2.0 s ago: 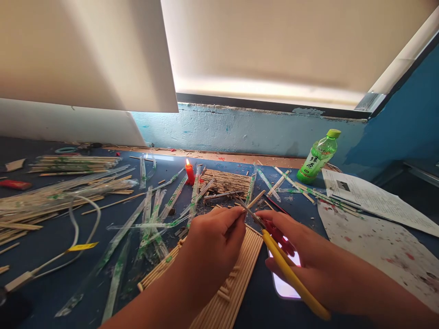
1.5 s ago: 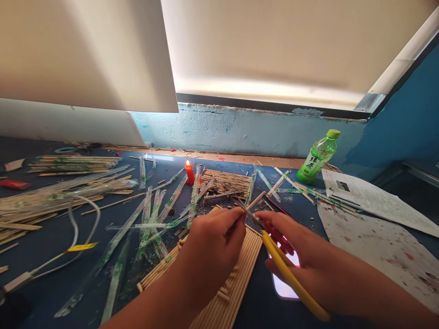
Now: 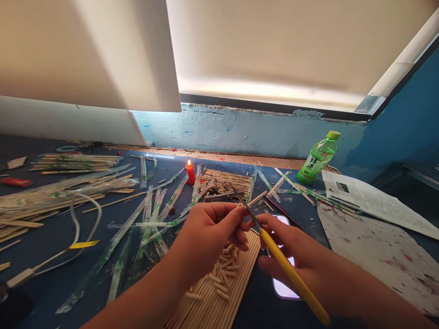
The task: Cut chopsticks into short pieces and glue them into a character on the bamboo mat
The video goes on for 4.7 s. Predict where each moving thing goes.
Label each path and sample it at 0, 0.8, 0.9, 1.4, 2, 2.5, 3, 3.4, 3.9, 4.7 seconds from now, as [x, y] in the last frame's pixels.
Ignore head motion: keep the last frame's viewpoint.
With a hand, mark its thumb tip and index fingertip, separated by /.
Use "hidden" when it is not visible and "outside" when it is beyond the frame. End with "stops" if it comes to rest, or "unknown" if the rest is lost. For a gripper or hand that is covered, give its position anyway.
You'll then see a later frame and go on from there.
scissors with yellow and red handles: [274, 249] [272, 251] [272, 251] [272, 250] [275, 253] [294, 198] [299, 204] [308, 203] stops
wooden chopstick length: [254, 201] [255, 202] [255, 202] [254, 201] [255, 204] [249, 193] [258, 202] [264, 218] [261, 220] [263, 228]
left hand: [251, 210]/[254, 226] [250, 213]/[253, 231] [248, 212]/[251, 231] [246, 212]/[250, 227] [241, 219]/[247, 222] [249, 206]/[248, 214] [252, 211]/[251, 224] [259, 225]/[257, 241] [253, 224]/[250, 243] [261, 216]/[265, 234]
right hand: [260, 261]/[247, 227] [258, 262]/[247, 221] [259, 262]/[247, 222] [256, 255]/[248, 234] [258, 259]/[247, 232] [281, 205]/[277, 195] [292, 197]/[292, 187] [278, 219]/[279, 221] [277, 225]/[289, 241] [274, 230]/[279, 242]

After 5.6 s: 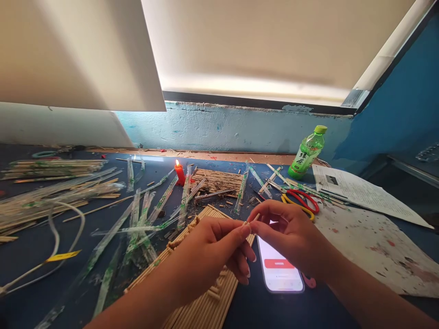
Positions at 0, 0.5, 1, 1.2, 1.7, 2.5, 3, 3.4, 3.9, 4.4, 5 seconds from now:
scissors with yellow and red handles: [295, 197] [295, 197] [295, 197] [295, 197] [295, 197] [295, 197] [295, 197] [295, 197] [292, 200] [288, 189] [250, 227]
wooden chopstick length: [248, 223] [246, 225] [250, 226] [250, 228] [253, 222] [252, 230] [253, 232] [246, 219] [240, 210] [237, 205] [230, 199]
left hand: [258, 227]/[259, 255] [256, 229]/[254, 255] [218, 276]/[219, 287] [235, 255]/[227, 264] [258, 236]/[262, 252] [255, 231]/[256, 247] [257, 232]/[262, 239] [248, 219]/[248, 226] [249, 220]/[247, 229] [242, 212]/[241, 215] [233, 208]/[236, 212]
right hand: [252, 225]/[251, 228] [249, 224]/[250, 228] [252, 223]/[252, 226] [250, 225]/[251, 227] [250, 230]/[252, 232] [249, 249]/[240, 221] [249, 246]/[241, 230] [285, 198]/[282, 188] [294, 207]/[290, 191] [282, 195]/[281, 175] [260, 240]/[248, 210]

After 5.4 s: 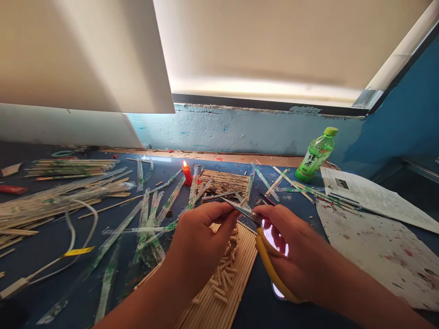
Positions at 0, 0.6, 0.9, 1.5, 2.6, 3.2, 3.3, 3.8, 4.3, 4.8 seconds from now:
scissors with yellow and red handles: [265, 236] [265, 249] [268, 251] [271, 246] stops
wooden chopstick length: [242, 203] [245, 205] stops
left hand: [238, 215]/[246, 213] [236, 219]/[242, 220] [241, 217]/[245, 218] [248, 210]/[247, 215] [249, 213]/[246, 217] [247, 218]/[247, 219] [248, 218]/[248, 219] [249, 215]/[246, 216] [245, 218]/[247, 215] [246, 218]/[247, 216]
right hand: [263, 249]/[252, 219] [255, 249]/[252, 239] [262, 247]/[262, 248] [255, 246]/[257, 248] [252, 251]/[257, 251] [254, 254]/[258, 251] [255, 253]/[262, 252] [257, 252]/[251, 239] [258, 253]/[250, 236] [254, 251]/[261, 250]

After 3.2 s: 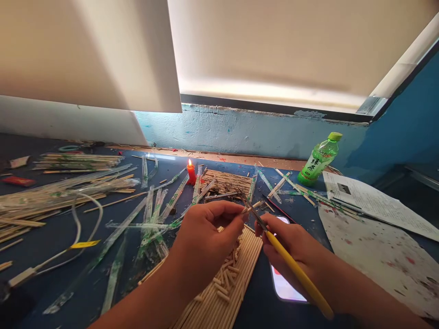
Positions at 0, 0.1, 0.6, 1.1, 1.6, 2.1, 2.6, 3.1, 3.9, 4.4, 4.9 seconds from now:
scissors with yellow and red handles: [279, 249] [279, 250] [277, 248] [278, 249] [276, 249] [291, 215] [297, 204] [305, 204] stops
wooden chopstick length: [255, 206] [255, 206] [256, 205] [257, 206] [254, 205] [254, 206] [258, 211] [258, 225] [262, 206] hidden hidden
left hand: [252, 218]/[252, 219] [253, 218]/[253, 218] [254, 214]/[251, 216] [250, 218]/[252, 214] [252, 217]/[252, 215] [254, 210]/[254, 214] [256, 215]/[256, 225] [255, 230]/[255, 241] [211, 273]/[207, 286] [241, 219]/[218, 242] [233, 203]/[218, 228]
right hand: [258, 253]/[262, 250] [259, 253]/[266, 252] [261, 251]/[255, 238] [262, 253]/[253, 236] [258, 250]/[265, 249] [274, 215]/[267, 210] [292, 197]/[292, 189] [266, 228]/[278, 242] [269, 206]/[268, 211] [270, 213]/[265, 214] [295, 268]/[277, 206]

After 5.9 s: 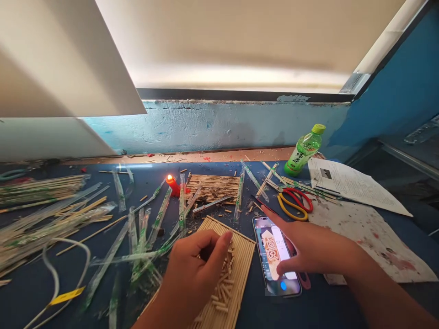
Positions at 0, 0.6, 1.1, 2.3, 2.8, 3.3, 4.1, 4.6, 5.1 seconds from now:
left hand: [227, 237]/[217, 268] [227, 231]/[219, 258] [226, 295]/[220, 308] outside/[236, 293] unknown
right hand: [283, 271]/[267, 208] [274, 220]/[266, 208] [260, 311]/[244, 299] [254, 328]/[238, 305] outside/[233, 302] outside/[220, 313] outside/[215, 288] outside/[213, 289] outside/[210, 289]

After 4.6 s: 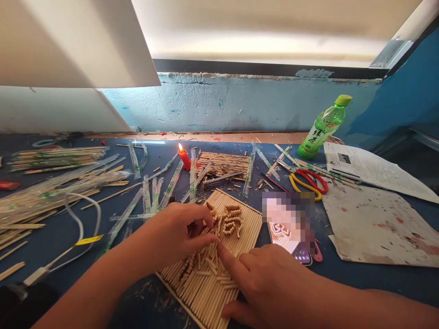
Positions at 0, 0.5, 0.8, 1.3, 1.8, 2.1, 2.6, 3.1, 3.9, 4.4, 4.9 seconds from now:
short chopstick peg: hidden hidden hidden hidden hidden hidden hidden [217, 248] [218, 237] hidden hidden
right hand: [223, 324]/[219, 250] [224, 326]/[217, 250] [223, 321]/[216, 253] [236, 301]/[217, 285] [238, 291]/[220, 274] [236, 295]/[220, 276] [236, 294]/[218, 273] [229, 299]/[223, 244] [228, 296]/[219, 238] [229, 294]/[218, 236] [230, 293]/[219, 237]

